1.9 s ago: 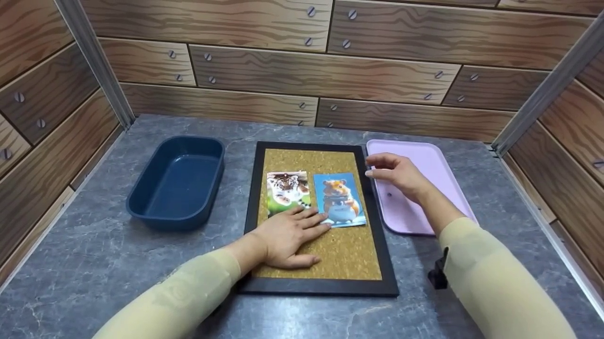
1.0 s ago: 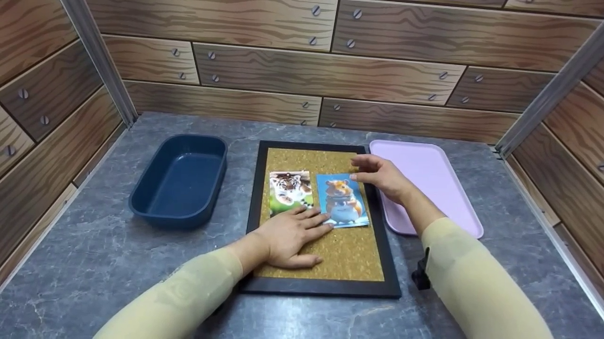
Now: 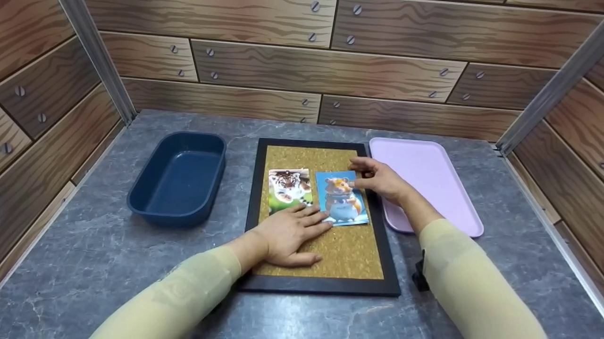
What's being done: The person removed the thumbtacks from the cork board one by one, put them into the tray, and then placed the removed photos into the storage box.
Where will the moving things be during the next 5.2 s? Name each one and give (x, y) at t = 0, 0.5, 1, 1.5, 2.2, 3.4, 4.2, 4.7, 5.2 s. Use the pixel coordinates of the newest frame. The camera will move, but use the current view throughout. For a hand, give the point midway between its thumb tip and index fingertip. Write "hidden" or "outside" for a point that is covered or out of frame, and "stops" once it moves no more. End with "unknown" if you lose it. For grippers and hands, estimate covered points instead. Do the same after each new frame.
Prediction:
right hand: (358, 176) (357, 178) (355, 179) (356, 180) (356, 178) (357, 172) (358, 188) (358, 193) (359, 198)

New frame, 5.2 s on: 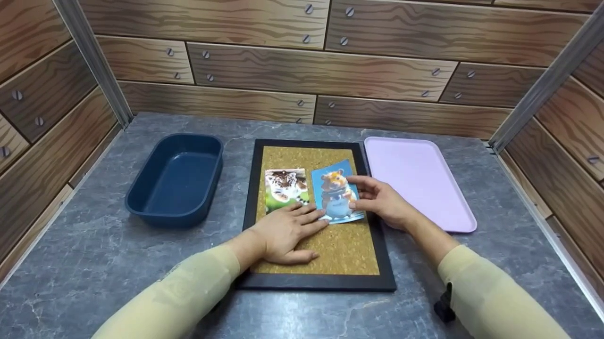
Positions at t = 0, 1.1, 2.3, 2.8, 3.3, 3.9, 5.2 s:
blue hamster photo: (337, 193) (337, 194) (336, 190) (337, 183) (334, 180) (325, 175) (293, 171)
right hand: (355, 196) (356, 198) (357, 195) (356, 192) (354, 190) (347, 188) (318, 183)

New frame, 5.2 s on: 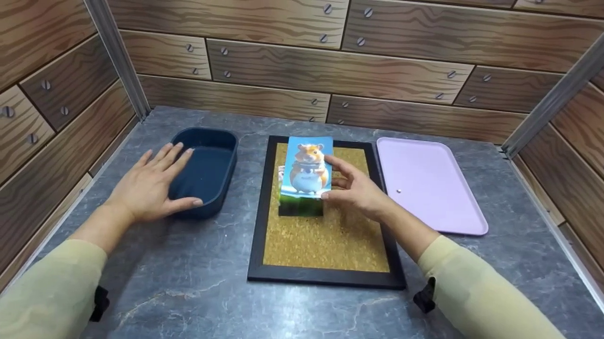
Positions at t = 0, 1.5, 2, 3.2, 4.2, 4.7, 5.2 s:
blue hamster photo: (307, 168) (282, 159) (263, 152) (231, 135) (213, 142) (210, 148) (205, 157)
right hand: (331, 180) (307, 172) (289, 165) (258, 150) (240, 155) (235, 161) (231, 168)

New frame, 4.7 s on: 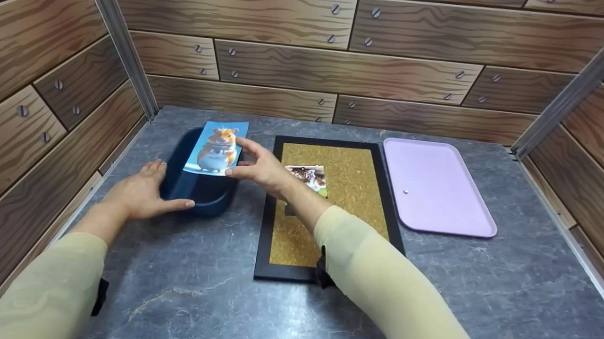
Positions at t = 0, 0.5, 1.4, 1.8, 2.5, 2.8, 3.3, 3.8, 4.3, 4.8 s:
blue hamster photo: (217, 148) (213, 156) (206, 162) (204, 165) (206, 169) stops
right hand: (242, 161) (238, 167) (230, 172) (228, 176) (227, 182) (226, 182) (225, 181) (232, 175) (261, 158) (300, 151)

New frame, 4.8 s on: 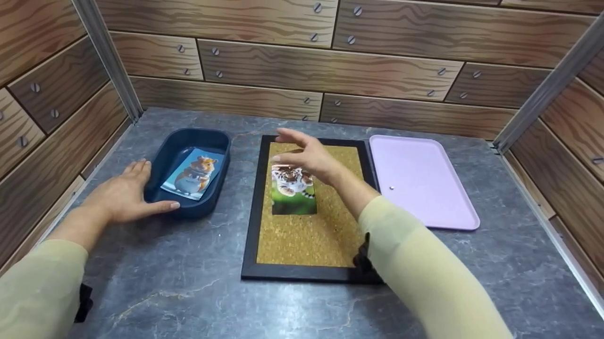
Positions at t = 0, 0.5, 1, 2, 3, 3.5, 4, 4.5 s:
right hand: (285, 150) (315, 147) (322, 149) (310, 159) (303, 166) (300, 170) stops

